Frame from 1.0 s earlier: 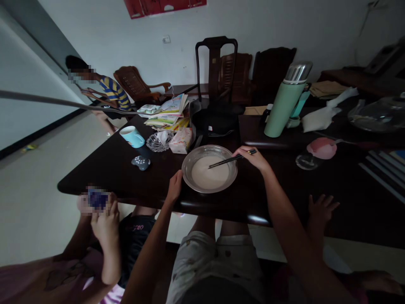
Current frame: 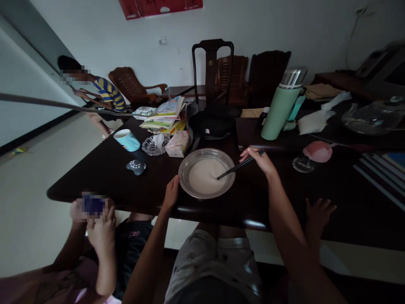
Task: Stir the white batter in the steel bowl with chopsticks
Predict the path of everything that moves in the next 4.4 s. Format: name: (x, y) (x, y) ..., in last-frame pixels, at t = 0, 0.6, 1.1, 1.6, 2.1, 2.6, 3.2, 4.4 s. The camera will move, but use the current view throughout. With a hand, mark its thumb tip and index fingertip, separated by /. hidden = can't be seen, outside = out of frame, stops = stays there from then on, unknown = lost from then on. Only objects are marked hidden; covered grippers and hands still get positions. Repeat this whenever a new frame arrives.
pair of black chopsticks: (240, 165) (226, 166) (231, 161) (234, 164) (233, 168) (227, 171) (230, 163) (235, 168)
right hand: (244, 149)/(238, 156) (235, 156)/(231, 161) (236, 153)/(232, 158) (240, 148)/(235, 154) (239, 153)/(233, 159) (235, 156)/(229, 163) (236, 154)/(231, 159) (239, 153)/(233, 159)

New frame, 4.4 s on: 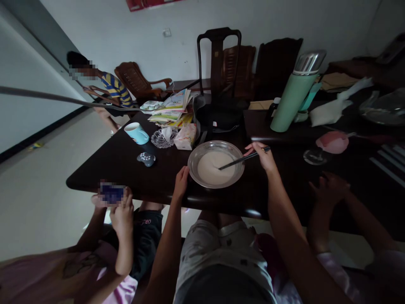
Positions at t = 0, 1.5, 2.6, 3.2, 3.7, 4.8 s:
pair of black chopsticks: (244, 159) (241, 154) (236, 156) (237, 161) (239, 155) (242, 155)

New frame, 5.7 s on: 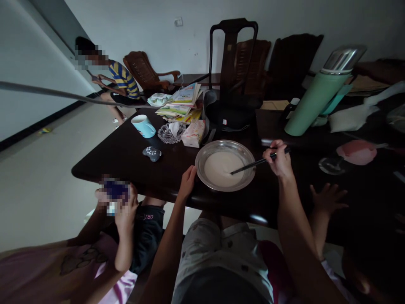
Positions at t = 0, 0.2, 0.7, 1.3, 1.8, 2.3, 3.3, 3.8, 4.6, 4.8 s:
pair of black chopsticks: (259, 162) (248, 159) (254, 154) (246, 161) (245, 156) (254, 156) (246, 161) (247, 158) (246, 156) (257, 159)
right hand: (277, 145)/(270, 148) (258, 153)/(263, 149) (266, 145)/(264, 146) (261, 147)/(254, 151) (260, 147)/(253, 152) (266, 144)/(258, 149) (261, 147)/(253, 151) (261, 147)/(253, 149) (260, 147)/(253, 148) (268, 143)/(259, 147)

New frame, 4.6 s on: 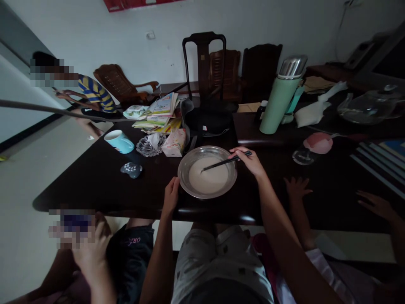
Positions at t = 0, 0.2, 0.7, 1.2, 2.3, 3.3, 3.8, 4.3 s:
pair of black chopsticks: (227, 161) (238, 163) (228, 166) (230, 159) (227, 161) (237, 165) (226, 164) (233, 159)

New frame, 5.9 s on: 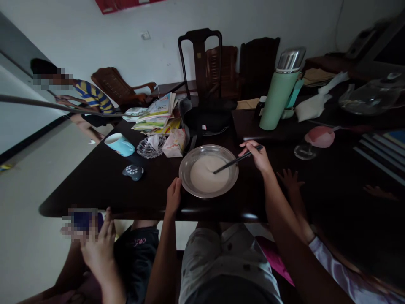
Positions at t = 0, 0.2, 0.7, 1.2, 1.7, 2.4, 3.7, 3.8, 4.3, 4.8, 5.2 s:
pair of black chopsticks: (238, 160) (226, 158) (234, 156) (237, 160) (225, 161) (230, 163) (230, 156) (237, 159) (231, 163) (227, 159) (227, 159)

